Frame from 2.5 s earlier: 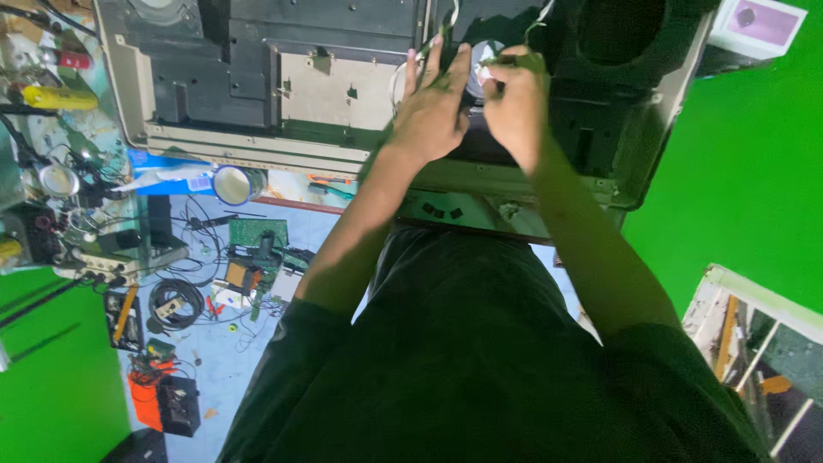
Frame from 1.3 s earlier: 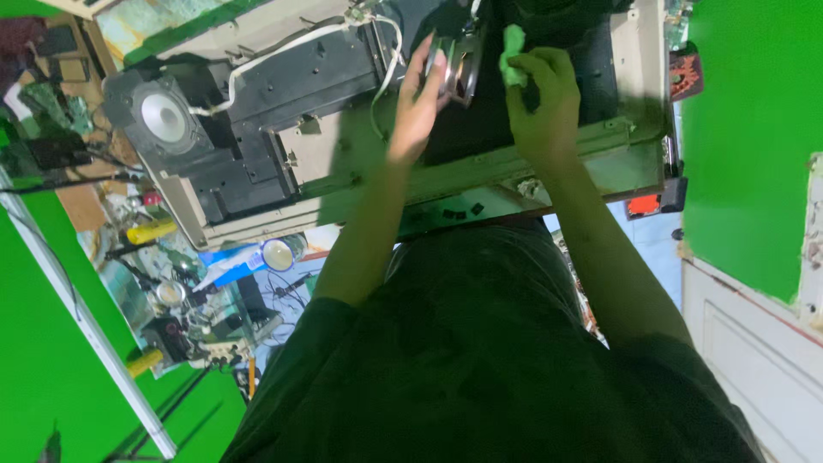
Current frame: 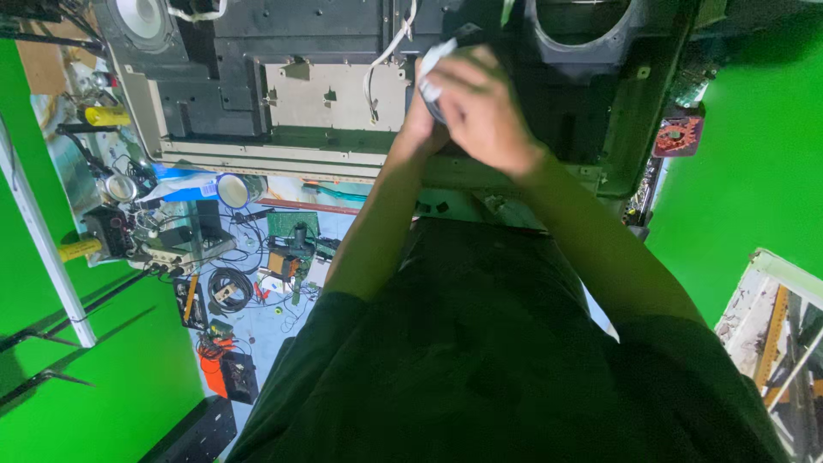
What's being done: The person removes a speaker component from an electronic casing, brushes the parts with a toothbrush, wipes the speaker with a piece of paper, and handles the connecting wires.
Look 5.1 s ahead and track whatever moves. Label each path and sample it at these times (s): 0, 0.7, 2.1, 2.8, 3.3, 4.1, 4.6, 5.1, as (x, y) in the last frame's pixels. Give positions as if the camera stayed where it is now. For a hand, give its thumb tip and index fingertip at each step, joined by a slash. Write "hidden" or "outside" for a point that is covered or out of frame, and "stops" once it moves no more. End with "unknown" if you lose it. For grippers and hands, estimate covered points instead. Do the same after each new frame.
round black speaker with silver cone: (447, 77) (459, 79) (463, 81) (456, 79) (452, 71) (468, 25) (478, 22) (488, 35)
crumpled white paper: (435, 64) (497, 42) (531, 78) (480, 125) (541, 122) hidden hidden hidden
left hand: (423, 57)/(461, 61) (423, 63)/(460, 63) (420, 66)/(466, 68) (418, 65)/(453, 67) (421, 43)/(442, 43) (466, 59)/(452, 0) (476, 31)/outside (484, 39)/(487, 7)
right hand: (447, 93)/(433, 78) (491, 87)/(486, 66) (517, 109)/(523, 89) (476, 142)/(475, 132) (539, 120)/(532, 107) (481, 49)/(485, 41) (480, 67)/(487, 53) (487, 78)/(495, 62)

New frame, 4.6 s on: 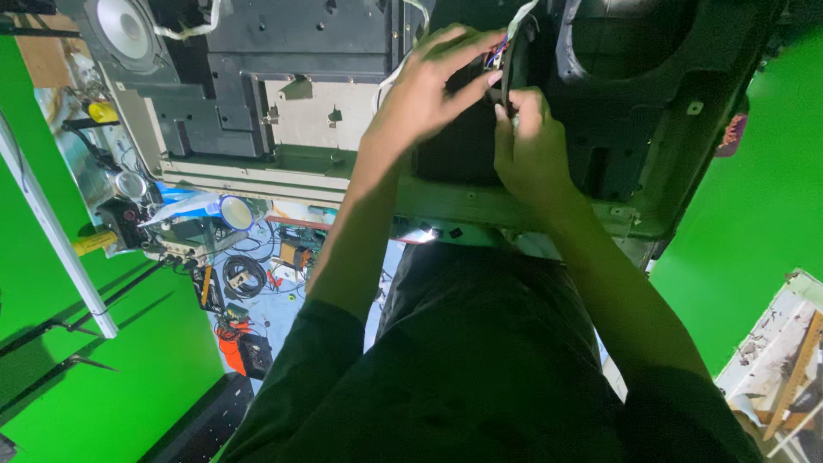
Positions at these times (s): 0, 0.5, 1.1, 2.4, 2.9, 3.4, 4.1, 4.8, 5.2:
round black speaker with silver cone: (499, 67) (511, 79) (518, 80) (498, 73) (501, 74) (505, 73) stops
left hand: (495, 80)/(502, 36) (505, 90)/(510, 53) (506, 89)/(521, 47) (501, 116)/(503, 50) (506, 121)/(497, 62) (508, 117)/(485, 72) (480, 88)/(484, 70) (493, 84)/(490, 65) (491, 83)/(488, 63)
right hand: (499, 114)/(508, 100) (506, 122)/(517, 106) (493, 123)/(512, 106) (518, 92)/(528, 65) (518, 100)/(533, 68) (516, 95)/(534, 68) (519, 89)/(539, 64) (526, 90)/(540, 62) (526, 90)/(541, 60)

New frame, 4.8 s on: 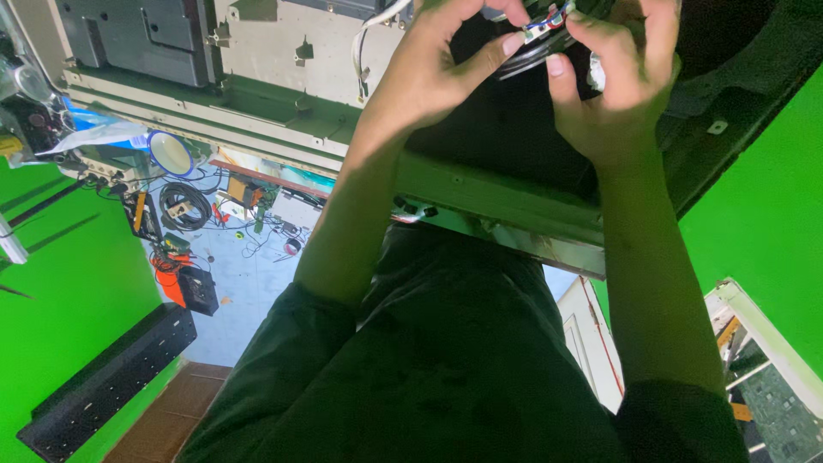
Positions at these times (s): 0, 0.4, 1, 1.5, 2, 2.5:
left hand: (517, 44)/(518, 19) (515, 42)/(516, 15) (520, 47)/(517, 17) (515, 30)/(514, 13) (501, 54)/(520, 18) (507, 51)/(514, 19)

